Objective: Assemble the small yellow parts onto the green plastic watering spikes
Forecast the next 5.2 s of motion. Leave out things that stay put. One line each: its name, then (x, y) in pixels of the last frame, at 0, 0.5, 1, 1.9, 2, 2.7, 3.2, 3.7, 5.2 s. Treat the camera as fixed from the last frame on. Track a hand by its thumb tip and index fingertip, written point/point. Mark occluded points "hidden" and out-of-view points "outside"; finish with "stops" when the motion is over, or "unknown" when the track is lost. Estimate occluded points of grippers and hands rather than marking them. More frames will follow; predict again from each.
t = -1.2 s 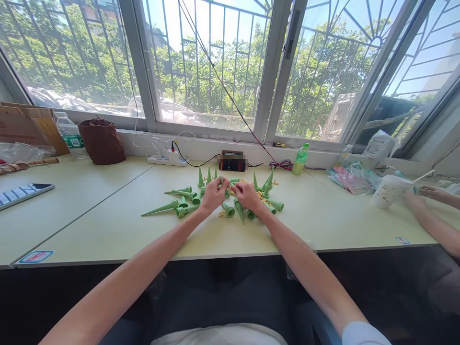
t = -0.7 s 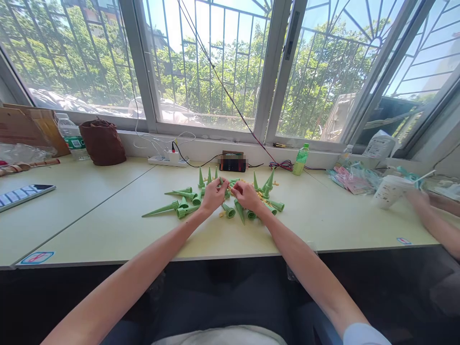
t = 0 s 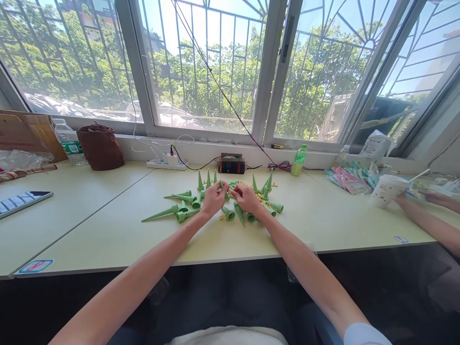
left hand: (229, 184)/(228, 190) (231, 185)/(229, 191) (233, 187)/(232, 191) (233, 189)/(231, 193) (233, 189)/(231, 190) (232, 189)/(232, 184) (237, 207)/(240, 206) (265, 220)/(262, 212) (252, 195)/(249, 188)
right hand: (232, 192)/(234, 196) (234, 191)/(239, 198) (235, 190)/(241, 198) (242, 181)/(246, 193) (243, 180)/(246, 193) (246, 180)/(252, 192) (249, 180)/(255, 192) (251, 178)/(255, 191) (252, 180)/(250, 182)

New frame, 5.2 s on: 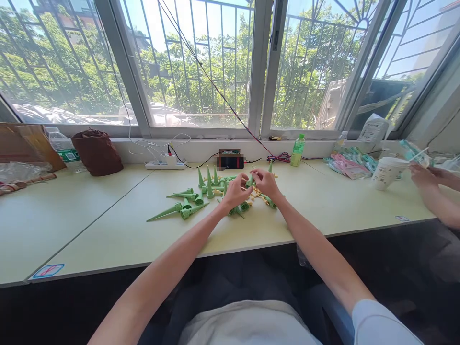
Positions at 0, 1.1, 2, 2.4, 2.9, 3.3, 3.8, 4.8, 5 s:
green plastic watering spike: (249, 181) (247, 177) (246, 178) (246, 178) (244, 177) (243, 176) stops
right hand: (252, 172)/(249, 175) (255, 173)/(254, 168) (251, 193)/(247, 193) (253, 193)/(249, 192) (250, 193)/(249, 191) (248, 182)/(247, 182) (247, 176)/(250, 180) stops

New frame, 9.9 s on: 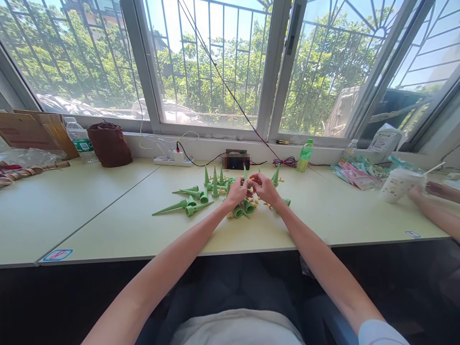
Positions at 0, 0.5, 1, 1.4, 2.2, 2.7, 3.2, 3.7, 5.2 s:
left hand: (250, 180)/(249, 182) (253, 182)/(248, 182) (256, 186)/(251, 183) (252, 179)/(248, 181) (253, 182)/(249, 178) (250, 177)/(248, 180) (246, 172)/(247, 179) (250, 177)/(247, 177) (245, 171)/(247, 184)
right hand: (249, 181)/(249, 180) (251, 179)/(254, 187) (254, 178)/(256, 189) (252, 182)/(251, 180) (253, 180)/(253, 189) (256, 176)/(258, 186) stops

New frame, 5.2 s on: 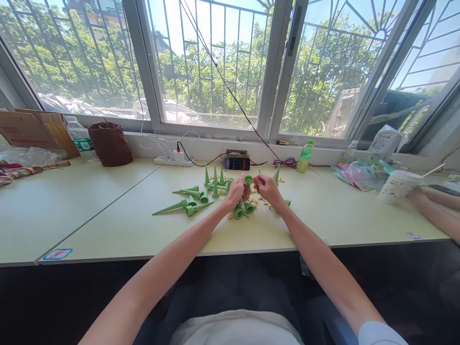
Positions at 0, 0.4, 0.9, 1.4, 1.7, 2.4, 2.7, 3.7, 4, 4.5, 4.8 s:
left hand: (245, 172)/(247, 185) (252, 177)/(250, 175) (255, 186)/(253, 171) (248, 174)/(248, 177) (245, 172)/(247, 184) (254, 178)/(251, 178) (257, 185)/(250, 177) (246, 172)/(251, 183) (248, 173)/(252, 181) (253, 178)/(253, 174) (256, 181)/(249, 170)
right hand: (254, 177)/(255, 185) (256, 176)/(257, 180) (255, 176)/(257, 179) (257, 175)/(257, 177) (254, 177)/(253, 179) (256, 175)/(256, 178) stops

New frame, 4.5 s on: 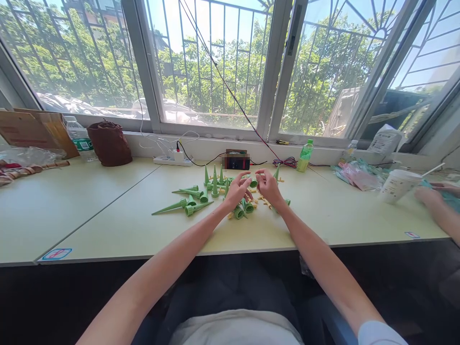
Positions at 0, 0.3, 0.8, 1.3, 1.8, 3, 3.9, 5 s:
left hand: (253, 178)/(252, 173) (256, 181)/(249, 170) (256, 184)/(255, 175) (246, 172)/(248, 180) (247, 171)/(249, 184) (253, 186)/(251, 175) (252, 174)/(251, 180) (253, 177)/(253, 179)

